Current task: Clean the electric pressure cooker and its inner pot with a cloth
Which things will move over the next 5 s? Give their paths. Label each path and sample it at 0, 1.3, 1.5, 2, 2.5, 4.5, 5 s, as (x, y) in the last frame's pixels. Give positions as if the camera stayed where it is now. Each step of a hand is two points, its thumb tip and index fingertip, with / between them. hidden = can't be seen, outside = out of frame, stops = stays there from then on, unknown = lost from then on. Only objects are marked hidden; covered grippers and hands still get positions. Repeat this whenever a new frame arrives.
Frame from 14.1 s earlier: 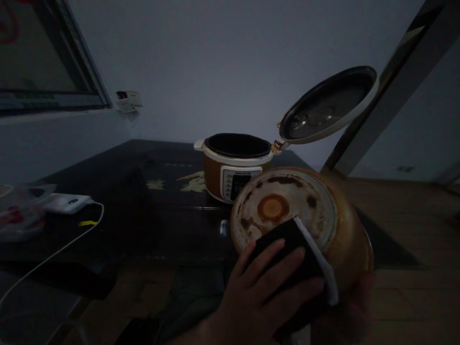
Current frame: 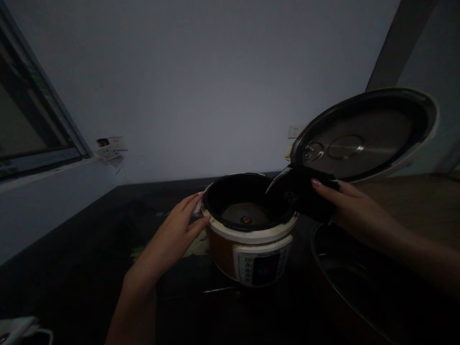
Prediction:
dark cloth with pale edge: hidden (260, 215) (269, 222) (265, 224) hidden (251, 192) (249, 183)
left hand: (210, 214)/(206, 195) (219, 223)/(213, 191) stops

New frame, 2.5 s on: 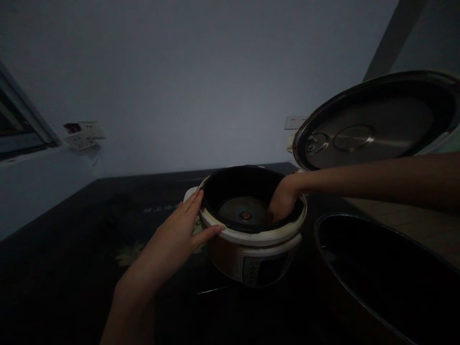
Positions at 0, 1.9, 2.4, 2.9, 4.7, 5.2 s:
dark cloth with pale edge: hidden (249, 185) (247, 177) (244, 167) (212, 200) (215, 193)
left hand: (221, 223)/(207, 190) (222, 223)/(208, 187) (222, 223)/(207, 188) (221, 222)/(208, 187) (220, 224)/(207, 188) (219, 223)/(197, 186)
right hand: (270, 235)/(275, 235) (253, 190)/(248, 197) unknown

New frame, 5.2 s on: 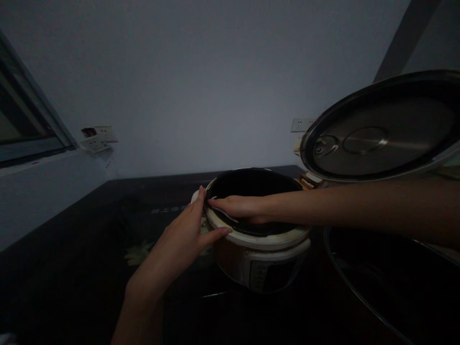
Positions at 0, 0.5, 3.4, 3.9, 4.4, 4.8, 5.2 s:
dark cloth with pale edge: (221, 195) (224, 189) (223, 183) (222, 195) (222, 211) (263, 228) (243, 224)

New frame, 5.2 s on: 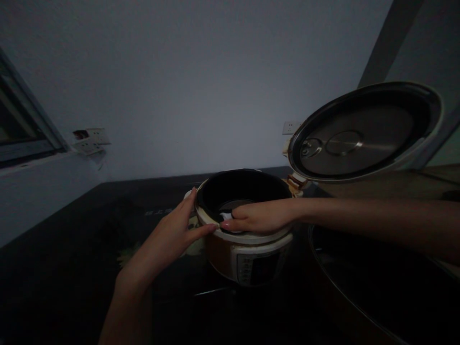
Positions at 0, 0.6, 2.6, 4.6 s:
dark cloth with pale edge: (230, 220) hidden (241, 214) (254, 226)

